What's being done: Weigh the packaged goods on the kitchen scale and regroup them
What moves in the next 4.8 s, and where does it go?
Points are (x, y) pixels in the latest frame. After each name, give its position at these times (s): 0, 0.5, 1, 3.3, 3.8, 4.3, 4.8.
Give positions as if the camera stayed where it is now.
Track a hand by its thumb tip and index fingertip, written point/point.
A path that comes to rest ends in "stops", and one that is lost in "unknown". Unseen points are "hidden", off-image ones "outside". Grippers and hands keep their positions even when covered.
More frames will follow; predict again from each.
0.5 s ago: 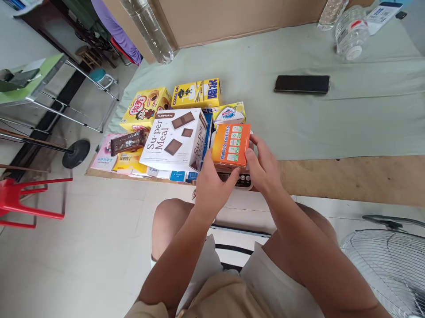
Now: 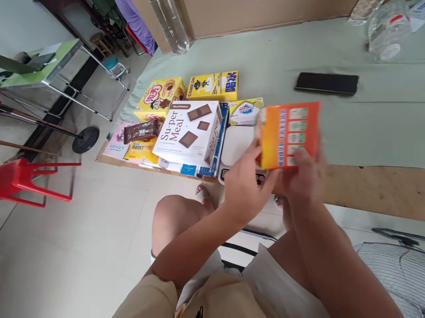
orange soap pack: (289, 135) (193, 96) (101, 101) hidden hidden hidden hidden
round cream Dove jar: outside outside outside outside outside outside (248, 139)
left hand: (280, 168)/(267, 146) (122, 134)/(132, 128) (96, 147)/(100, 144) (322, 194)/(309, 201) outside outside (268, 152)/(238, 126)
right hand: (291, 148)/(295, 120) (188, 97)/(197, 47) (105, 95)/(100, 94) outside/(407, 156) outside outside (273, 144)/(269, 140)

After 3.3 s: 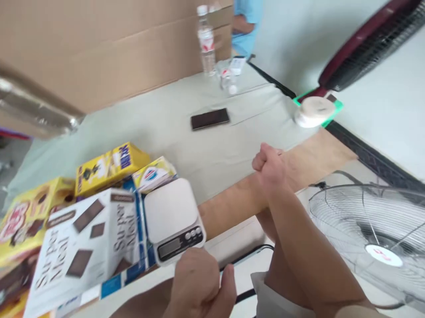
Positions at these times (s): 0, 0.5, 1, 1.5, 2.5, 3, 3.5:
round cream Dove jar: (315, 111) (329, 104) (304, 117) (166, 216) (165, 223) outside outside
left hand: (234, 247)/(217, 281) (318, 119)/(309, 98) (305, 135)/(280, 111) (191, 211)/(149, 206) (195, 228)/(130, 202) outside unknown
right hand: (259, 140)/(274, 165) (340, 138)/(330, 142) (325, 139)/(321, 143) (189, 206)/(185, 202) (192, 224)/(187, 202) unknown

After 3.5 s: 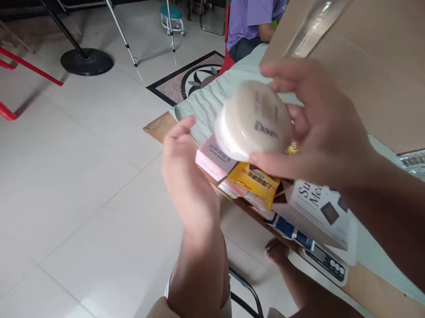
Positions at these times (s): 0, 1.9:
round cream Dove jar: (256, 122) (211, 130)
left hand: (181, 139)/(192, 124) (264, 150)/(257, 142)
right hand: (234, 147)/(227, 74) outside

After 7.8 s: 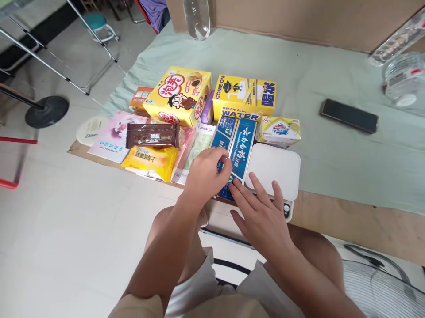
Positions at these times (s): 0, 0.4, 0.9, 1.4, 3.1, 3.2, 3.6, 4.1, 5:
blue toothpaste box: (242, 152) (238, 168) (249, 172) (301, 210) outside outside outside outside outside
left hand: (225, 158)/(229, 161) (227, 159)/(231, 159) (228, 144)/(231, 148) (259, 152)/(250, 138) (412, 240)/outside (424, 243)/outside outside (353, 261)/(344, 260) (279, 262)/(274, 266)
right hand: (233, 203)/(228, 187) (235, 208)/(222, 193) (244, 215)/(250, 198) (347, 258)/(351, 216) outside unknown

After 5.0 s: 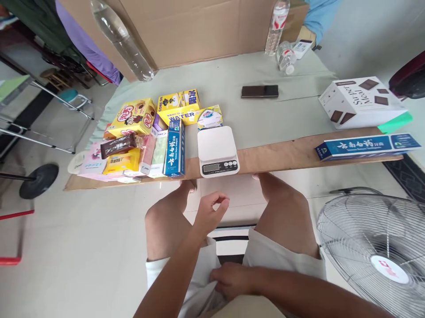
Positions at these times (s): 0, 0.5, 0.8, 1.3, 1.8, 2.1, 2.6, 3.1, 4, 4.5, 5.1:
blue toothpaste box: (367, 147) (367, 147) (367, 147) (367, 147) (367, 147) (345, 149) (335, 155) (336, 155) (353, 151) (364, 155) (364, 155)
blue toothpaste box: (175, 147) (175, 147) (175, 147) (177, 150) (233, 136) (346, 111) (364, 119) (346, 129) (348, 131) (357, 136) (357, 136)
left hand: (227, 199)/(228, 205) (199, 203)/(203, 208) (181, 173)/(172, 164) (175, 171)/(166, 160) (227, 160)/(219, 140) (320, 128)/(328, 111) (339, 126)/(349, 114) (342, 133)/(337, 128) (336, 137)/(343, 126) (280, 146)/(273, 151) (196, 120)/(198, 116)
right hand: (216, 294)/(212, 288) (199, 264)/(199, 251) (206, 231)/(209, 234) (195, 221)/(199, 231) (342, 134)/(326, 136) (357, 143)/(372, 136) (357, 142)/(373, 138) (351, 144)/(374, 141) (349, 143)/(369, 140) (297, 145)/(297, 138) (221, 118)/(221, 103)

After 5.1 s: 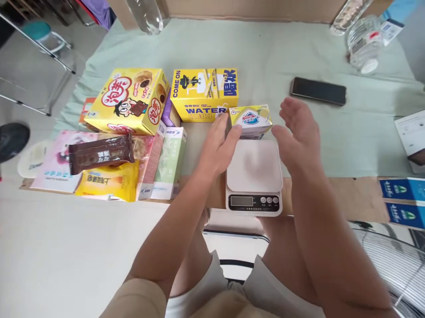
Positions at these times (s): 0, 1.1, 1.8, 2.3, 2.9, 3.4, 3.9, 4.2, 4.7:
white Super Meal box: (412, 140) (412, 140) (412, 140) (412, 140) (412, 140) (422, 126) (423, 130) stops
blue toothpaste box: (406, 215) (406, 215) (406, 215) (406, 215) (406, 215) (421, 204) outside stops
blue toothpaste box: (403, 189) (403, 189) (403, 189) (403, 189) (403, 189) (409, 176) (421, 181) stops
yellow and white soap box: (250, 120) (261, 160) (410, 142) (416, 151) (418, 156) stops
left hand: (235, 124)/(234, 113) (254, 176)/(251, 145) (404, 155)/(393, 131) (410, 156)/(399, 146) (404, 130)/(398, 126) outside outside outside (222, 142)/(224, 135)
right hand: (274, 128)/(280, 104) (294, 162)/(290, 147) outside outside outside outside outside outside/(424, 157) (273, 150)/(272, 135)

